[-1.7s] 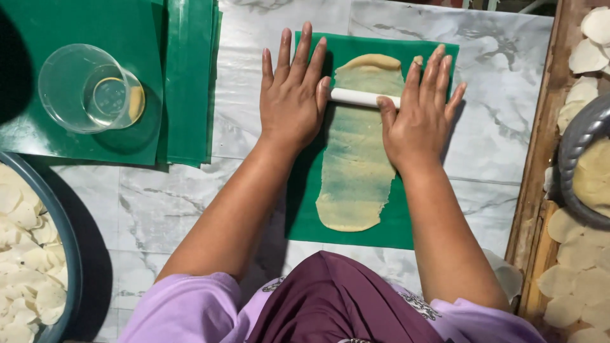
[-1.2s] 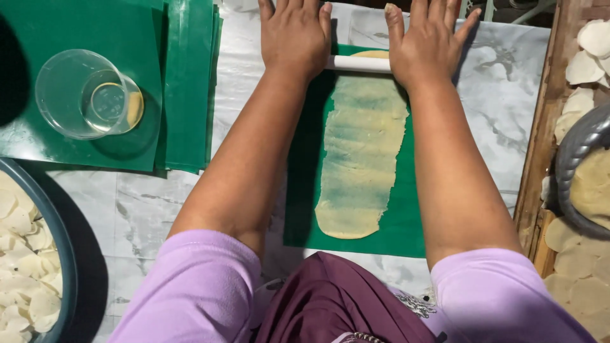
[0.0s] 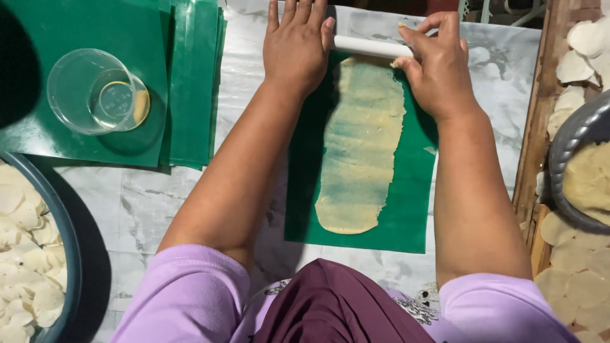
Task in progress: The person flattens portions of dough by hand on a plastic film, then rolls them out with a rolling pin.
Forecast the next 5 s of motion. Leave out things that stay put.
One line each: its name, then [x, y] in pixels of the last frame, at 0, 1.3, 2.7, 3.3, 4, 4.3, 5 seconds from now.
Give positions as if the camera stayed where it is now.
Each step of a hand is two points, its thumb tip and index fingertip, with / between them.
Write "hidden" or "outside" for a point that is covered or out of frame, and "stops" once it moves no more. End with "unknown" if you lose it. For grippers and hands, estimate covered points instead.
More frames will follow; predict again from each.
white rolling pin: [379, 49] [366, 154] [355, 222] [343, 244] [342, 318] outside outside
left hand: [329, 20]/outside [315, 111]/[304, 81] [319, 154]/[300, 111] [310, 206]/[304, 174] [281, 264]/[284, 245] [302, 263]/[294, 234] [550, 230]/outside
right hand: [399, 67]/[402, 38] [403, 122]/[416, 92] [390, 159]/[418, 130] [367, 217]/[389, 185] [415, 268]/[413, 261] [587, 223]/outside [560, 192]/[560, 166]

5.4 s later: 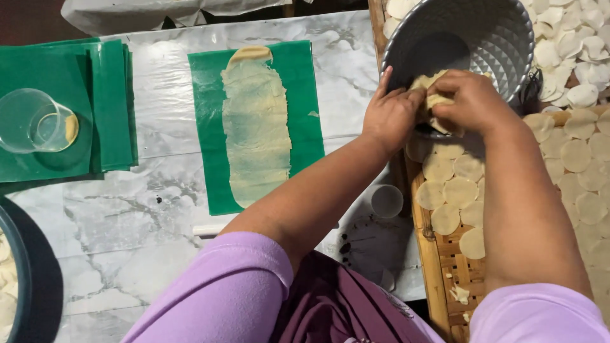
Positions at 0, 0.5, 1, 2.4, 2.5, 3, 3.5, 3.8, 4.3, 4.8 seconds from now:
white rolling pin: [255, 227] [255, 227] [255, 227] [252, 223] [257, 231] [203, 178] [218, 147] [220, 150] [216, 153] [212, 141]
small piece of yellow dough: [438, 95] [486, 75] [389, 103] hidden hidden [223, 145] stops
left hand: [416, 108]/[424, 84] [408, 107]/[412, 102] [374, 146]/[389, 115] [256, 134]/[240, 105] [261, 133]/[239, 104] [206, 125]/[193, 99] [213, 121]/[196, 95] [223, 143]/[210, 116] [225, 160]/[212, 132] [221, 129]/[208, 104]
right hand: [438, 109]/[434, 90] [485, 75]/[495, 69] [407, 109]/[411, 87] [293, 222]/[301, 211] [295, 236]/[297, 221] [276, 173]/[263, 158] [254, 122]/[266, 92] [265, 152]/[283, 118] [269, 160]/[278, 127] [264, 135]/[268, 101]

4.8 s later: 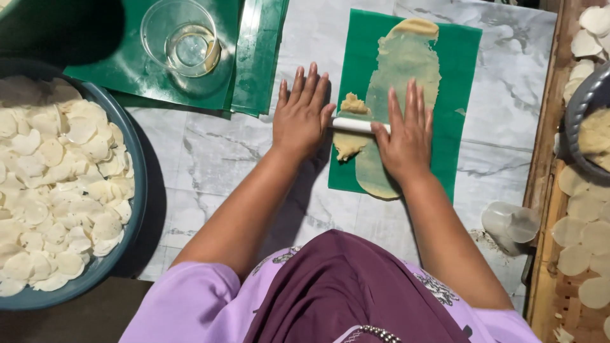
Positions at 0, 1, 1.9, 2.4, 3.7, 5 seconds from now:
white rolling pin: [363, 127] [355, 143] [360, 126] [362, 122] [360, 158] [357, 158]
left hand: [332, 105]/[325, 74] [321, 114]/[314, 83] [322, 104]/[317, 67] [326, 94]/[319, 59] [322, 155]/[317, 124] [293, 127]/[289, 96]
right hand: [375, 123]/[395, 87] [369, 116]/[385, 85] [381, 117]/[404, 90] [384, 101]/[410, 67] [374, 161]/[385, 130] [382, 175]/[376, 154]

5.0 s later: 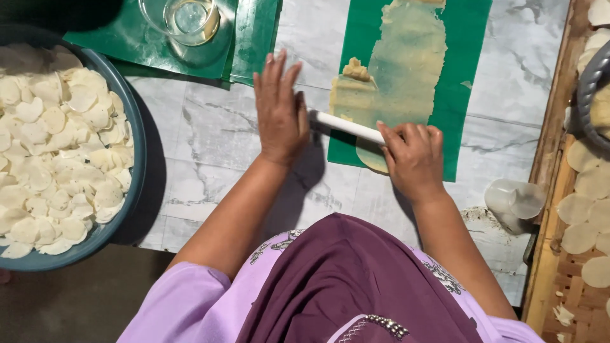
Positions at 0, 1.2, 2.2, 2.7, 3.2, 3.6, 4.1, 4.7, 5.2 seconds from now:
white rolling pin: [359, 131] [364, 122] [364, 123] [363, 126] [359, 132] [350, 155] [354, 117] [361, 81] [367, 97]
left hand: [295, 97]/[290, 63] [328, 103]/[321, 70] [326, 90]/[315, 53] [327, 100]/[321, 64] [320, 110]/[314, 79] [304, 159]/[307, 141] [312, 118]/[307, 89] [323, 51]/[317, 14] [329, 80]/[323, 51]
right hand: [385, 149]/[379, 126] [382, 109]/[400, 76] [391, 89]/[408, 57] [384, 105]/[398, 69] [376, 120]/[390, 86] [379, 165]/[373, 145] [366, 141]/[379, 101] [378, 56]/[402, 23] [391, 109]/[390, 83]

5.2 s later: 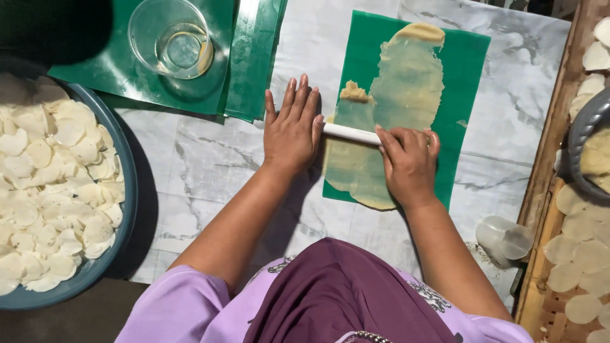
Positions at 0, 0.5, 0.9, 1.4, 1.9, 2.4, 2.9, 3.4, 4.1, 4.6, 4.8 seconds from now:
white rolling pin: [358, 135] [363, 91] [363, 79] [357, 93] [352, 112] [345, 128] [343, 141] [347, 151] [344, 181] [354, 195] [355, 153]
left hand: [321, 116]/[315, 87] [328, 71]/[320, 40] [333, 45]/[322, 9] [328, 65]/[322, 31] [317, 107]/[308, 74] [309, 95]/[302, 61] [309, 90]/[296, 53] [309, 113]/[294, 76] [314, 172]/[306, 142] [301, 192]/[314, 180] [316, 157]/[315, 131]
right hand: [382, 147]/[381, 124] [375, 104]/[386, 69] [381, 55]/[407, 25] [368, 87]/[399, 55] [363, 127]/[394, 90] [367, 107]/[396, 77] [375, 105]/[404, 78] [369, 129]/[394, 99] [363, 179]/[375, 149] [387, 211]/[382, 193] [365, 181]/[385, 151]

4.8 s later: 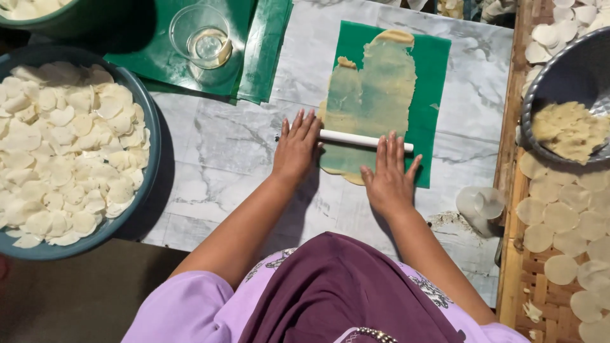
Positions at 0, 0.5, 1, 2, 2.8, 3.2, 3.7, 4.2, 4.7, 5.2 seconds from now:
white rolling pin: [355, 139] [358, 90] [363, 90] [363, 75] [362, 82] [365, 78] [363, 86] [364, 68] [368, 114] [372, 77]
left hand: [319, 143]/[318, 119] [333, 43]/[323, 13] [347, 63]/[348, 57] [335, 61]/[330, 34] [327, 89]/[325, 59] [331, 66]/[327, 37] [326, 92]/[323, 60] [334, 48]/[326, 23] [322, 115]/[333, 98] [343, 40]/[337, 12]
right hand: [365, 166]/[382, 137] [370, 61]/[392, 35] [380, 84]/[381, 74] [365, 89]/[380, 54] [365, 108]/[387, 73] [364, 79]/[394, 47] [359, 116]/[391, 80] [368, 66]/[396, 36] [381, 133]/[386, 107] [382, 47]/[404, 21]

